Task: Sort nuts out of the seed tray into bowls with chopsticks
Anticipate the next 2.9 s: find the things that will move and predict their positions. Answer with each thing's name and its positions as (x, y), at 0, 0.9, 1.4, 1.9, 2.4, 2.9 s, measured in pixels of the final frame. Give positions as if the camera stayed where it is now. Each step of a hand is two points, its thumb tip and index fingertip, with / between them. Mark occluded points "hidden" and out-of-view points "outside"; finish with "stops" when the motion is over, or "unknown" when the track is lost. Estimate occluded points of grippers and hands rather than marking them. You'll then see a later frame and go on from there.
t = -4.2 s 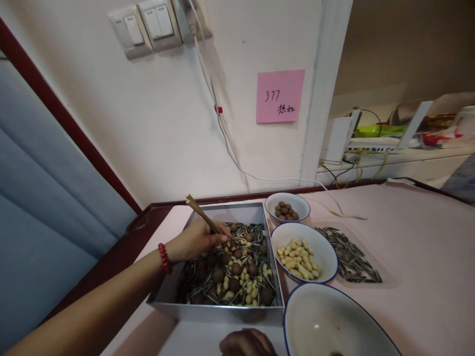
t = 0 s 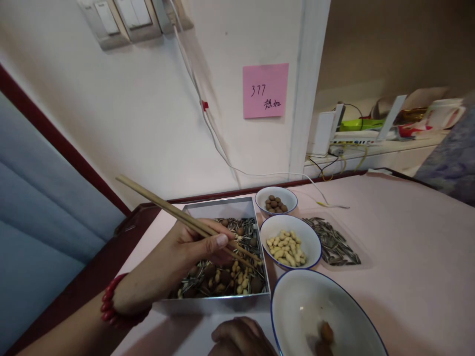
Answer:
wooden chopsticks: (191, 222) (124, 269) (125, 276) (123, 277) (127, 271) (143, 270)
round brown nut: (323, 349) hidden hidden (279, 197) hidden hidden
left hand: (234, 239)/(237, 239) (192, 267)/(199, 260) (192, 271)/(201, 268) (193, 271)/(203, 265) (188, 269)/(197, 263) (186, 264)/(194, 259)

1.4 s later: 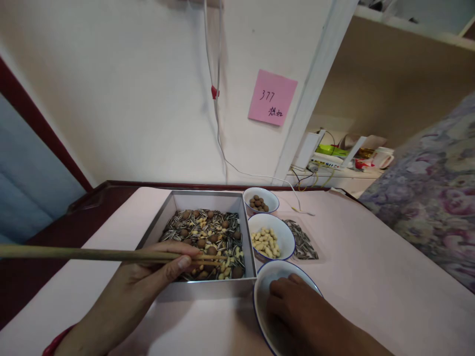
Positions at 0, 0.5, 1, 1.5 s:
wooden chopsticks: (111, 255) (108, 256) (113, 250) (129, 251)
left hand: (190, 254)/(194, 253) (190, 255)/(196, 250) (184, 252)/(189, 248) (179, 249)/(183, 245)
right hand: (275, 317)/(274, 327) (274, 201)/(271, 192) (314, 242)/(309, 249) (293, 237)/(286, 231)

